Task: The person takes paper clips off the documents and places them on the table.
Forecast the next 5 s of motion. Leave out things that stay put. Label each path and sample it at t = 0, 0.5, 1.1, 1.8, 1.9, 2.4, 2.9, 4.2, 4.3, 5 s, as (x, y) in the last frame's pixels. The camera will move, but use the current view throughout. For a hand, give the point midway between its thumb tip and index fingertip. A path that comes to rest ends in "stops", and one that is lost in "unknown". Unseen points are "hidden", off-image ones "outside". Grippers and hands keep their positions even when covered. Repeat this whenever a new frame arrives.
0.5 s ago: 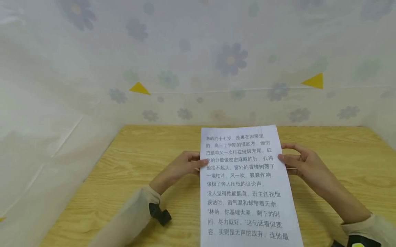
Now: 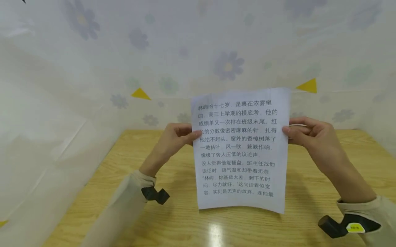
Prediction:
right hand: (286, 128) (285, 128) (285, 129) (284, 127) (282, 124) (275, 114) (275, 97) (271, 95) (271, 94) (272, 90)

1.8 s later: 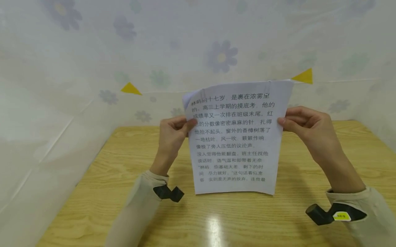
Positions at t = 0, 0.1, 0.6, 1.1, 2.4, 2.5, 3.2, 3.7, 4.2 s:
right hand: (280, 119) (278, 117) (272, 105) (274, 88) (269, 86) (269, 86) (271, 81) (273, 80) (279, 72)

